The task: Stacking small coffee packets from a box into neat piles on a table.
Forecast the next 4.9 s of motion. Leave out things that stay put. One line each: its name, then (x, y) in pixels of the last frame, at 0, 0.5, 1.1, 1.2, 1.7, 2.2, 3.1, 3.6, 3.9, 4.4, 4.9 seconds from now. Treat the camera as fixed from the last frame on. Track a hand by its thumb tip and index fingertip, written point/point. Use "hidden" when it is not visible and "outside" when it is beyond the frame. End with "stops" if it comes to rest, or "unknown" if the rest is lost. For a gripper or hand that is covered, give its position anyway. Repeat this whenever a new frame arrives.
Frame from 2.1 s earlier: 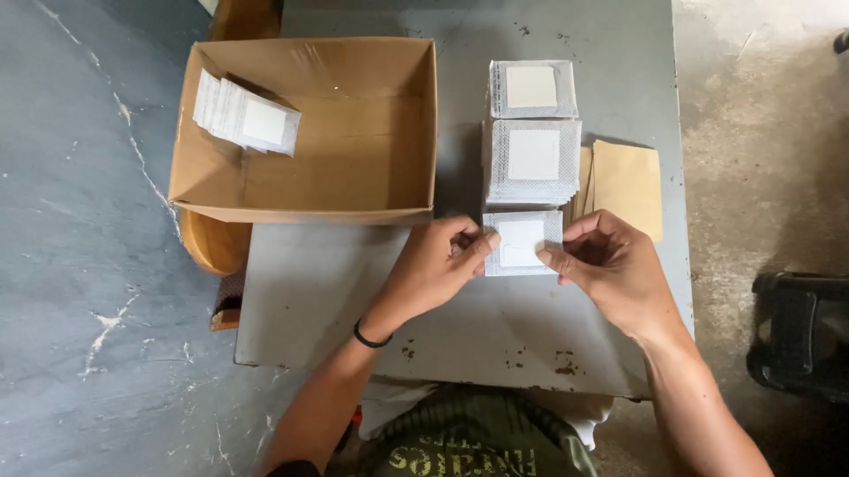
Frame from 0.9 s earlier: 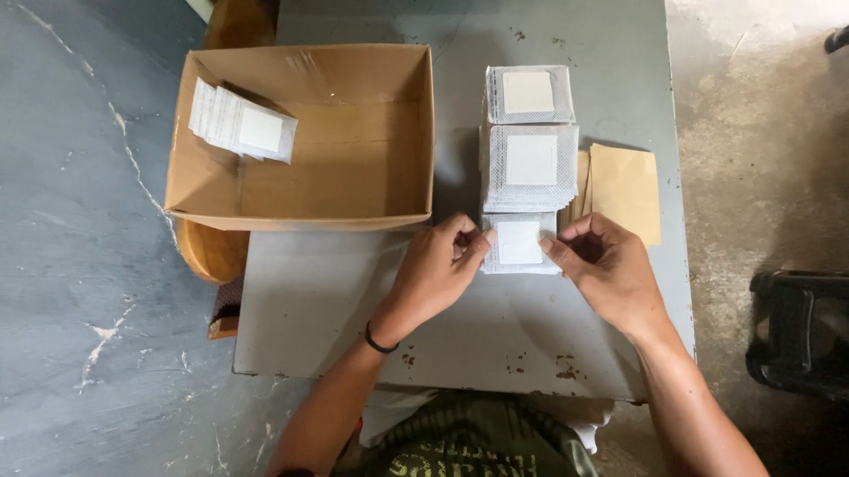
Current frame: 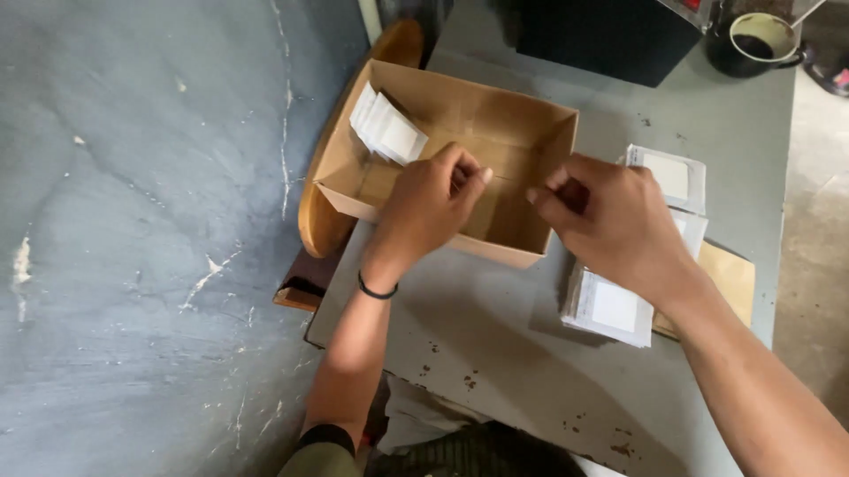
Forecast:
white coffee packet bunch: (399, 138) (393, 130) (396, 131) (402, 132) (479, 122) (623, 179) (673, 186) (677, 191) (669, 191) (705, 150) (700, 171)
left hand: (488, 173)/(472, 186) (404, 162)/(392, 166) (409, 176)/(395, 174) (411, 171)/(395, 174) (482, 114)/(471, 92) (606, 170)/(606, 154) (689, 159)/(675, 166) (680, 153)/(665, 169) (674, 146)/(659, 160) (682, 192)/(675, 183) (691, 169)/(687, 173)
right hand: (543, 195)/(566, 215) (406, 148)/(415, 113) (412, 158)/(421, 133) (410, 153)/(420, 132) (470, 150)/(494, 140) (640, 170)/(651, 149) (684, 168)/(683, 167) (694, 168)/(688, 173) (696, 166)/(688, 184) (741, 134)/(730, 149) (672, 191)/(690, 186)

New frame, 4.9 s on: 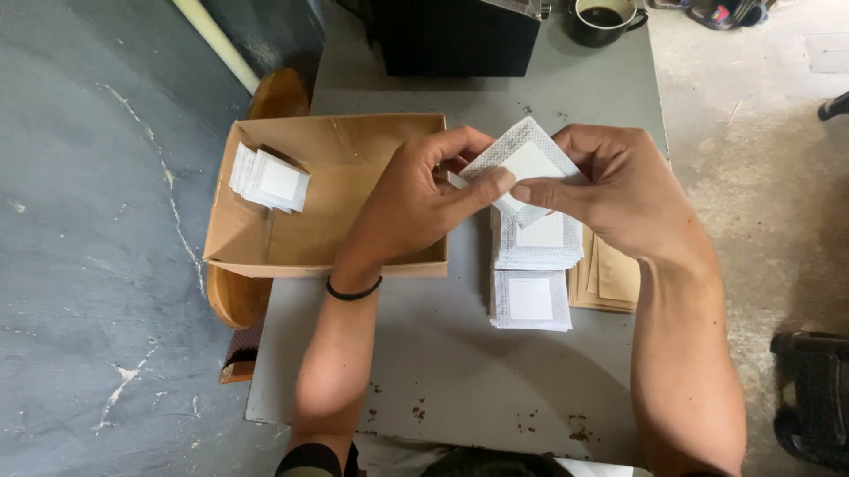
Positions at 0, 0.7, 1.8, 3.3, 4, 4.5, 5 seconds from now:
white coffee packet bunch: (523, 172) (514, 188) (510, 176) (529, 179) (542, 284) (534, 302) (531, 297)
left hand: (508, 175)/(513, 176) (511, 175)/(517, 165) (498, 136)/(503, 137) (514, 171)/(510, 170) (512, 281)/(495, 302) (498, 300)/(498, 314) (500, 295)/(494, 303)
right hand: (515, 193)/(529, 185) (526, 174)/(526, 176) (511, 195)/(567, 196) (524, 209)/(528, 177) (571, 282)/(600, 263) (566, 297)/(588, 289) (559, 291)/(581, 287)

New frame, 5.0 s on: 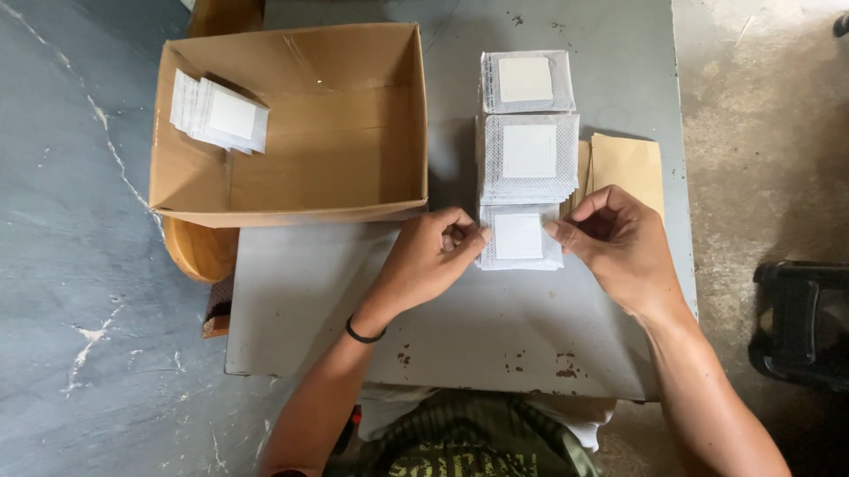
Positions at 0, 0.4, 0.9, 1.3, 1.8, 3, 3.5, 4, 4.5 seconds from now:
white coffee packet bunch: (232, 115) (232, 115) (232, 115) (232, 115) (262, 128) (235, 107) (360, 130) (482, 135) (487, 134)
left hand: (485, 235)/(478, 244) (484, 231)/(478, 243) (461, 255)/(450, 274) (257, 145)/(261, 155) (226, 106)/(241, 93) (226, 102)/(228, 96) (336, 113)/(343, 118) (483, 86)/(475, 109) (478, 99)/(483, 104)
right hand: (549, 228)/(573, 223) (550, 226)/(571, 225) (563, 228)/(579, 239) (408, 178)/(428, 197) (270, 116)/(275, 130) (259, 122)/(272, 97) (380, 100)/(377, 111) (497, 107)/(507, 85) (494, 107)/(495, 104)

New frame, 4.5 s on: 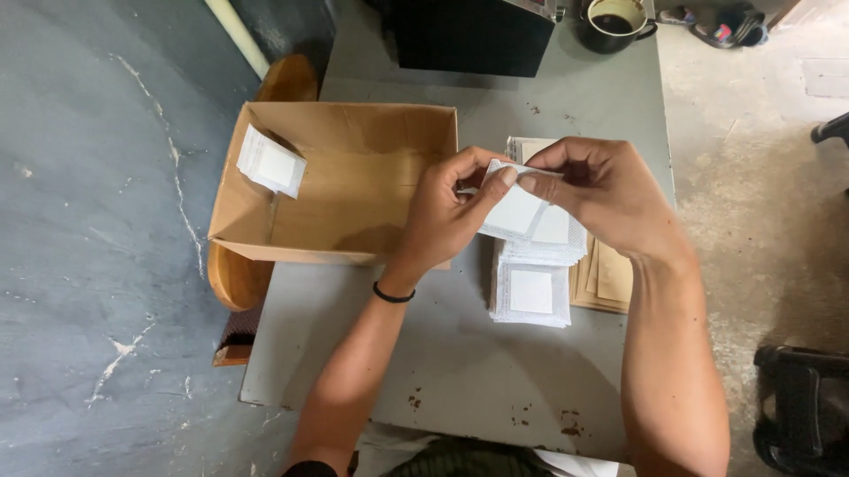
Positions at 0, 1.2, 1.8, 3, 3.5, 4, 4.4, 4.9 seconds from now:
white coffee packet bunch: (515, 201) (517, 203) (529, 226) (519, 230) (522, 232) (525, 244) (537, 271) (539, 304)
left hand: (511, 174)/(513, 178) (496, 171)/(501, 187) (501, 199)/(506, 208) (500, 200)/(505, 216) (496, 203)/(509, 215) (532, 255)/(527, 227) (521, 270)/(521, 221) (515, 291)/(491, 266)
right hand: (522, 181)/(522, 178) (546, 180)/(548, 198) (556, 203)/(560, 211) (551, 209)/(551, 205) (553, 208)/(553, 200) (542, 224)/(544, 209) (559, 262)/(565, 209) (564, 301)/(591, 282)

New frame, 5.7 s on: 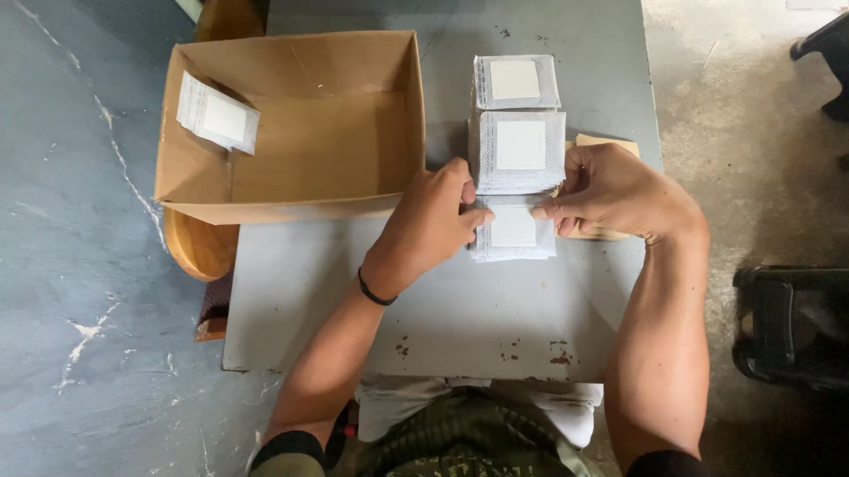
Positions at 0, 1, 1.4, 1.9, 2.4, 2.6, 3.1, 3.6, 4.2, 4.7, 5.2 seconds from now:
white coffee packet bunch: (223, 118) (223, 118) (223, 118) (223, 118) (223, 118) (223, 118) (223, 118) (223, 118) (246, 139) (256, 128) (260, 126)
left hand: (484, 216)/(465, 203) (494, 263)/(491, 246) (490, 246)/(500, 236) (505, 190)/(498, 150) (501, 182)/(501, 145) (502, 178)/(499, 144) (503, 181)/(501, 147) (438, 136)/(427, 125) (229, 128)/(237, 105) (225, 130)/(243, 109) (232, 122)/(250, 132)
right hand: (529, 213)/(561, 204) (548, 227)/(588, 210) (547, 213)/(586, 205) (568, 151)/(580, 150) (554, 127)/(571, 132) (553, 127)/(567, 129) (553, 124)/(565, 126) (550, 111)/(564, 139) (317, 156)/(329, 162) (283, 156)/(300, 158) (294, 157)/(309, 157)

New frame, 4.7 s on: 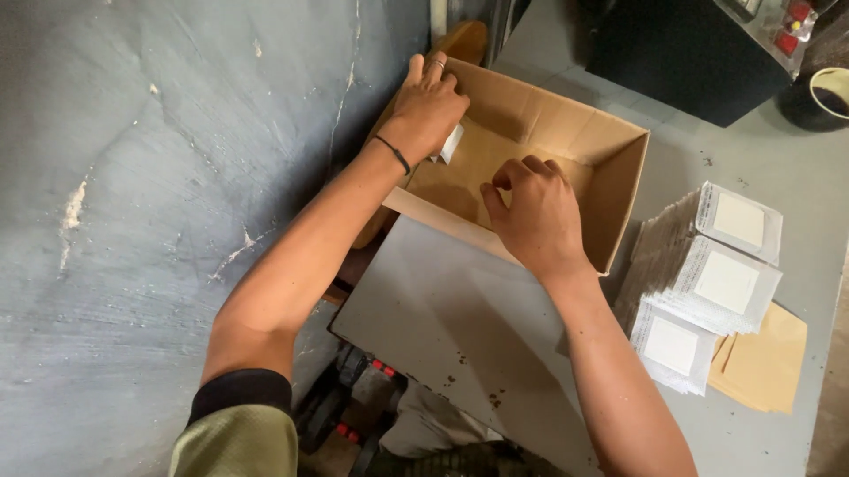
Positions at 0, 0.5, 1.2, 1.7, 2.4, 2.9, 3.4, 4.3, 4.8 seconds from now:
white coffee packet bunch: (450, 142) (462, 145) (694, 199) (786, 242) (796, 243) (807, 257) (813, 217) (769, 260) (778, 250)
left hand: (425, 133)/(447, 122) (441, 132)/(451, 146) (691, 167)/(683, 193) (797, 219)/(794, 215) (844, 211)/(819, 231) outside/(817, 240) (808, 222)/(795, 216) (766, 243)/(759, 233) (816, 221)/(791, 235)
right hand: (490, 186)/(501, 193) (503, 193)/(515, 199) (706, 212)/(717, 239) (813, 227)/(807, 211) (823, 219)/(837, 210) (811, 225)/(816, 235) (834, 235)/(844, 225) (775, 247)/(806, 276) (786, 249)/(788, 255)

